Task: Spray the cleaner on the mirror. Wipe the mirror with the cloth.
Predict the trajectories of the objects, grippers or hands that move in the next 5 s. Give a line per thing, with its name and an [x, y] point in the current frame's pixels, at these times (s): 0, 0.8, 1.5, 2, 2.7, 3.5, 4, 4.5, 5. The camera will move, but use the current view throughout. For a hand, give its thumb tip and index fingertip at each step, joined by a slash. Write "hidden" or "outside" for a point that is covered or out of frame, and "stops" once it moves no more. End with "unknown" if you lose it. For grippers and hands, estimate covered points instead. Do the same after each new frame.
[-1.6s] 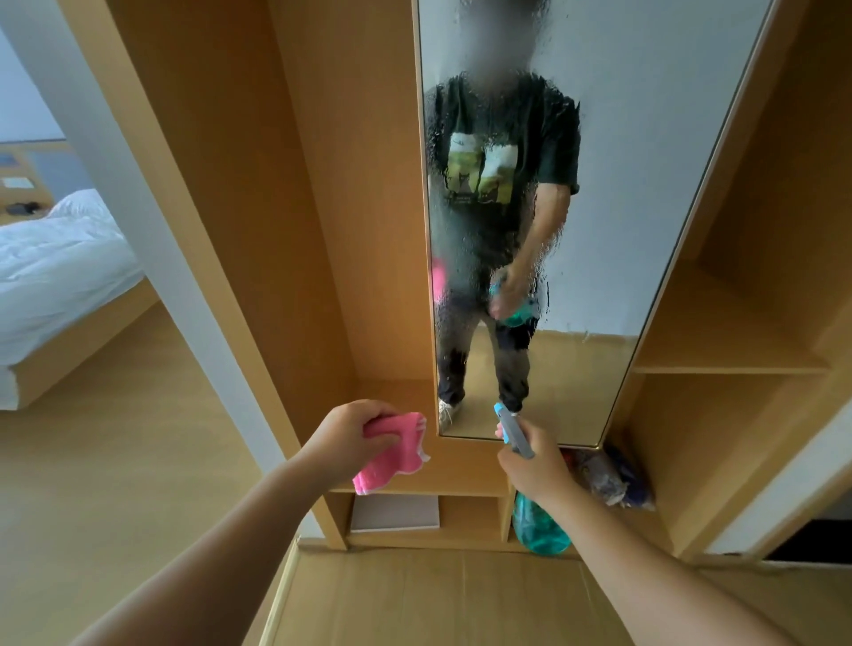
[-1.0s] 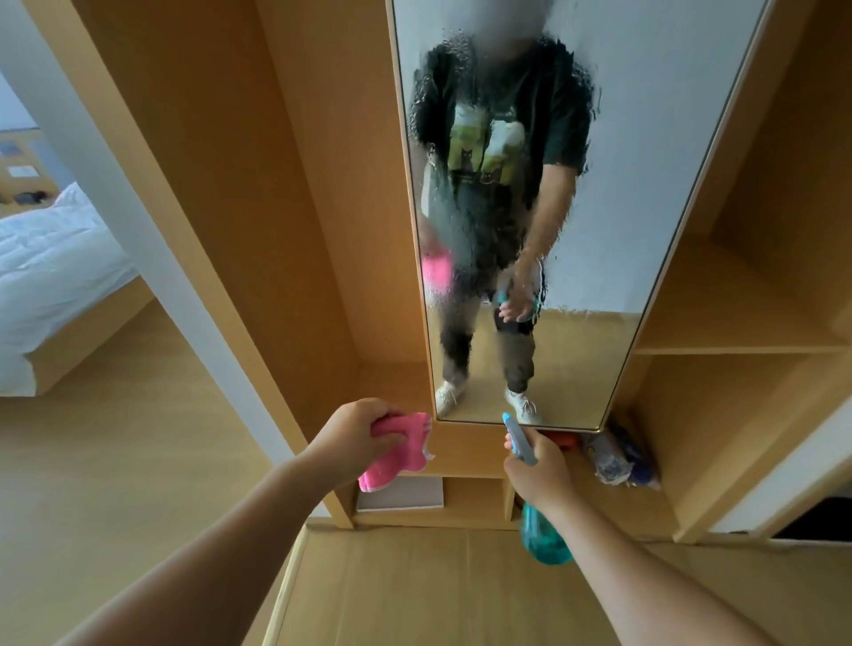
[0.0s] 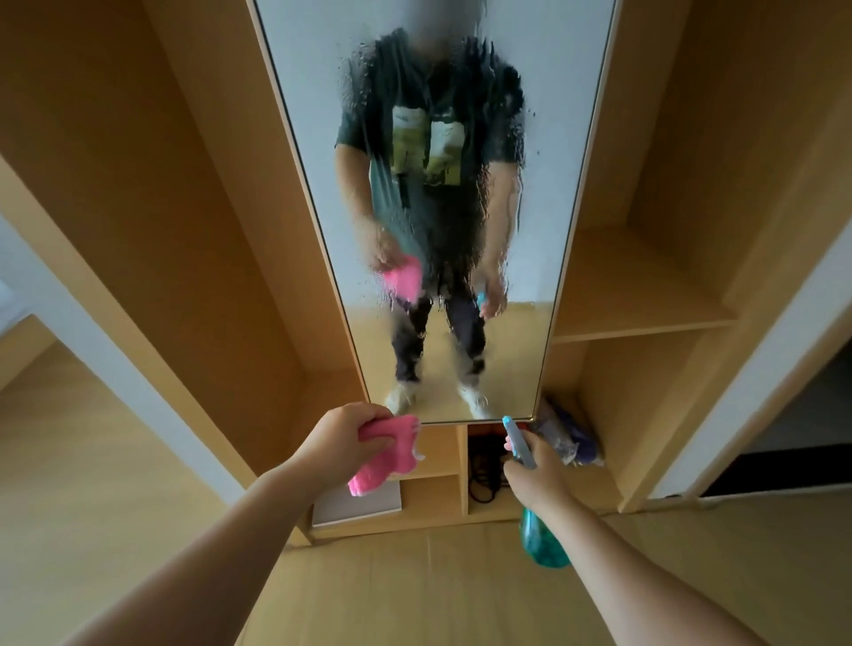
green spray bottle: [537, 506] [573, 502] [663, 371] [626, 323] [707, 253] [653, 256] [651, 262] [645, 267] [645, 267]
pink cloth: [387, 452] [423, 447] [583, 405] [561, 366] [631, 326] [646, 316] [651, 314] [687, 291] [668, 313]
left hand: [386, 433]/[398, 421] [428, 428]/[437, 421] [643, 399]/[600, 388] [634, 352]/[611, 349] [644, 309]/[633, 272] [641, 305]/[647, 300] [645, 302]/[650, 297] [683, 281]/[699, 272] [675, 282]/[684, 272]
right hand: [511, 464]/[502, 437] [547, 458]/[538, 437] [618, 326]/[606, 280] [606, 307]/[620, 286] [694, 250]/[691, 239] [646, 250]/[641, 252] [646, 259]/[643, 262] [683, 272]/[678, 267] [695, 293]/[698, 285]

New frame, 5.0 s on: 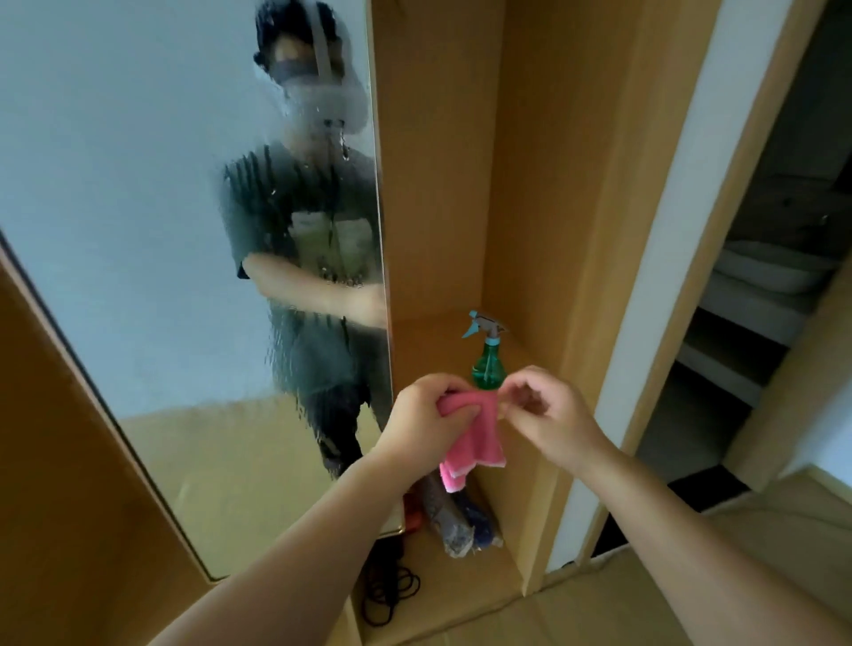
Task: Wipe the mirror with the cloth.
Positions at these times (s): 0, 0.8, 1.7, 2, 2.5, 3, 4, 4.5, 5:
pink cloth: [471, 434] [410, 329] outside outside outside outside outside outside [291, 37]
left hand: [474, 400]/[479, 391] [406, 311]/[427, 288] outside outside [217, 23]/outside outside outside stops
right hand: [496, 408]/[495, 401] [469, 306]/[411, 335] outside outside outside outside outside outside [245, 21]/outside

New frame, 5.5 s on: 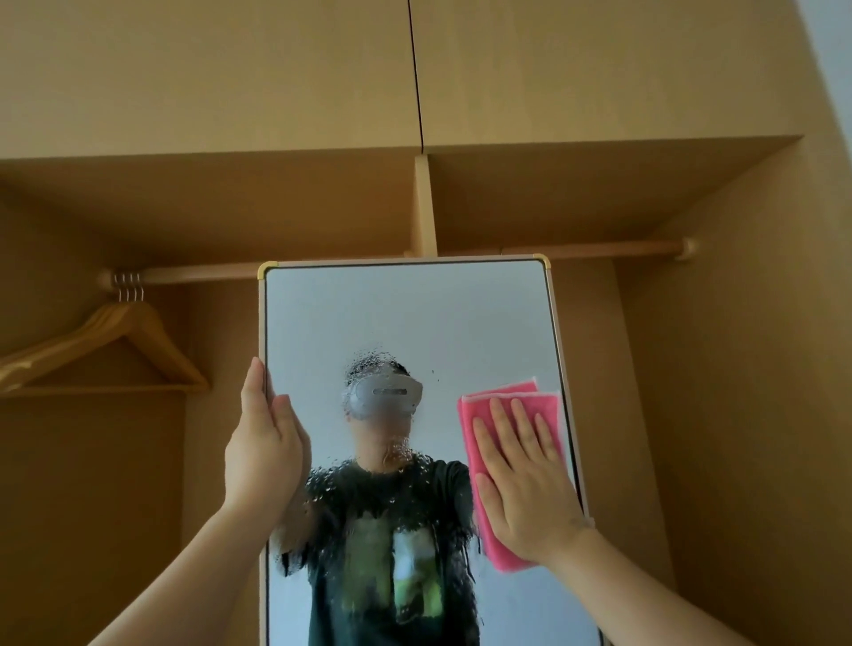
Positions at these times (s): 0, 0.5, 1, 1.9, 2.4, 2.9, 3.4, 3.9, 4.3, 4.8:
pink cloth: [513, 472] [480, 387] [457, 323] [423, 503] [416, 518] [387, 359] [379, 323] [347, 441] [338, 542] [314, 395]
left hand: [280, 393]/[253, 358] [281, 395]/[257, 357] [278, 393]/[252, 355] [277, 392]/[251, 354] [277, 394]/[251, 356] [277, 394]/[252, 353] [255, 429]/[273, 453] [257, 451]/[278, 474] [257, 470]/[280, 496] [257, 474]/[276, 501]
right hand: [479, 470]/[478, 418] [449, 381]/[446, 335] [423, 309]/[422, 268] [389, 517]/[383, 457] [385, 530]/[368, 470] [353, 351]/[350, 302] [342, 321]/[342, 275] [310, 446]/[309, 388] [300, 559]/[291, 489] [277, 392]/[279, 340]

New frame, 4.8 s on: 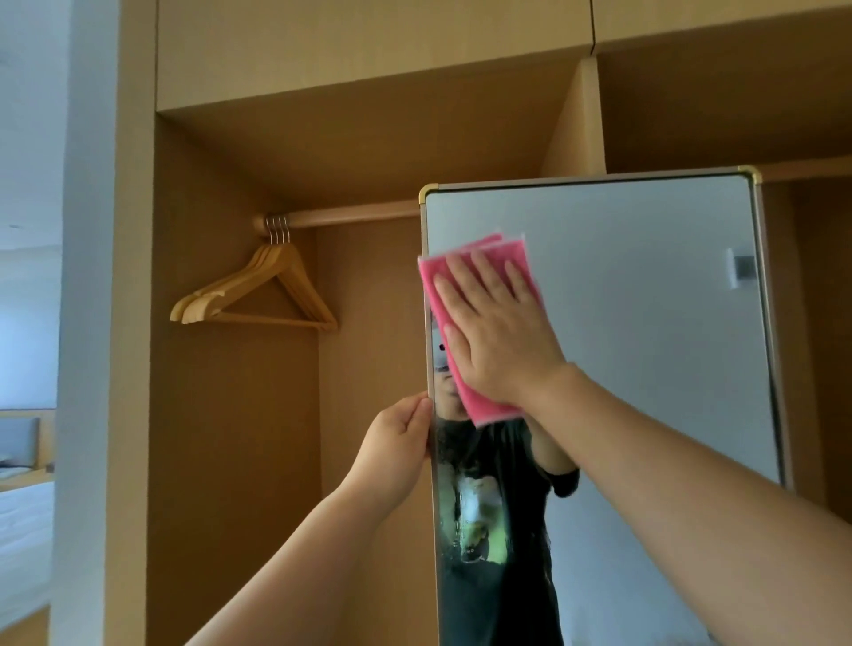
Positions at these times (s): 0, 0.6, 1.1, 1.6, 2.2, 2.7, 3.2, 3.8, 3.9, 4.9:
pink cloth: [479, 326] [471, 257] [481, 416] [486, 529] [496, 492] [492, 445] [488, 557] [505, 612] [514, 605] [623, 613]
left hand: [428, 397]/[445, 425] [427, 398]/[443, 430] [422, 406]/[449, 401] [418, 423]/[447, 424] [423, 446]/[452, 456] [425, 476]/[451, 476] [419, 498]/[452, 505] [419, 537]/[457, 548] [426, 536]/[462, 552] [439, 545]/[463, 562]
right hand: [446, 321]/[442, 270] [434, 254]/[435, 207] [438, 412]/[445, 354] [444, 533]/[448, 469] [459, 489]/[454, 427] [451, 440]/[456, 383] [443, 555]/[454, 490] [476, 637]/[457, 567] [487, 627]/[466, 558] [574, 621]/[579, 550]

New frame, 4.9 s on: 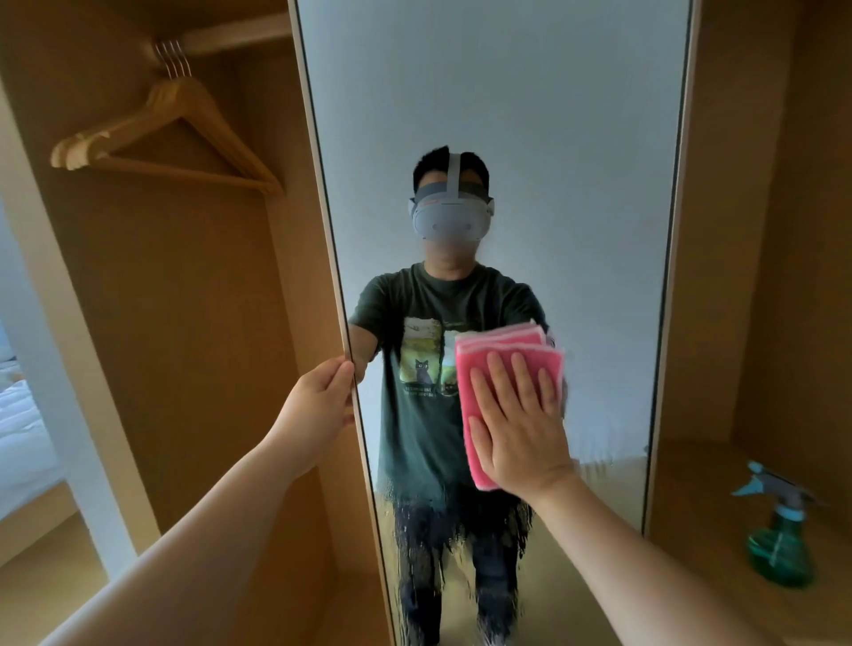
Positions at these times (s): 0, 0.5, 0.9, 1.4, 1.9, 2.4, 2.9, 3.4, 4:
pink cloth: [510, 404] [524, 423] [558, 338] [584, 299] [612, 365] [606, 461] [607, 458] [606, 463] [607, 466]
left hand: [349, 360]/[366, 370] [350, 360]/[366, 375] [348, 359]/[367, 372] [349, 363]/[368, 378] [349, 360]/[366, 372] [346, 360]/[368, 366] [355, 467]/[376, 464] [370, 529]/[394, 522] [373, 557]/[396, 576]
right hand: [472, 413]/[479, 360] [493, 429]/[493, 378] [521, 337]/[528, 280] [540, 293]/[557, 236] [575, 357]/[604, 311] [576, 458]/[605, 412] [572, 457]/[603, 412] [571, 454]/[606, 413] [570, 462]/[601, 416]

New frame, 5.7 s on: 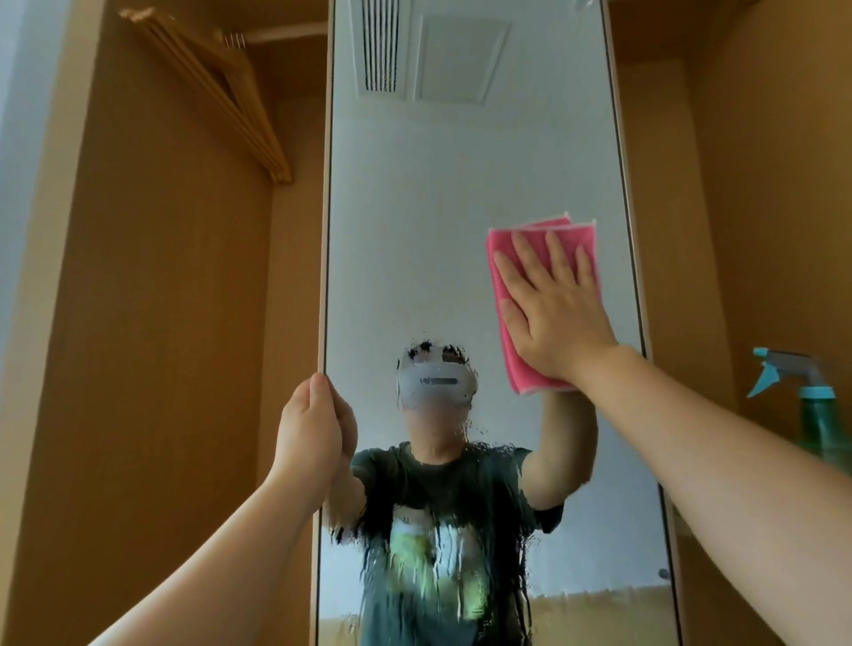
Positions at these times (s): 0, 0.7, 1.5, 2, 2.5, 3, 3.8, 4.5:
pink cloth: [545, 304] [521, 236] [489, 407] [474, 404] [454, 262] [437, 285] [409, 444] [387, 253]
left hand: [316, 376]/[330, 402] [319, 375]/[329, 399] [322, 375]/[332, 401] [322, 376]/[330, 404] [319, 375]/[334, 404] [318, 377]/[333, 406] [318, 382]/[334, 407] [316, 388]/[323, 418]
right hand: [505, 297]/[501, 251] [484, 229]/[483, 183] [453, 417]/[444, 361] [439, 407]/[425, 356] [417, 251]/[411, 207] [402, 283]/[399, 236] [375, 447]/[362, 392] [342, 238]/[344, 193]

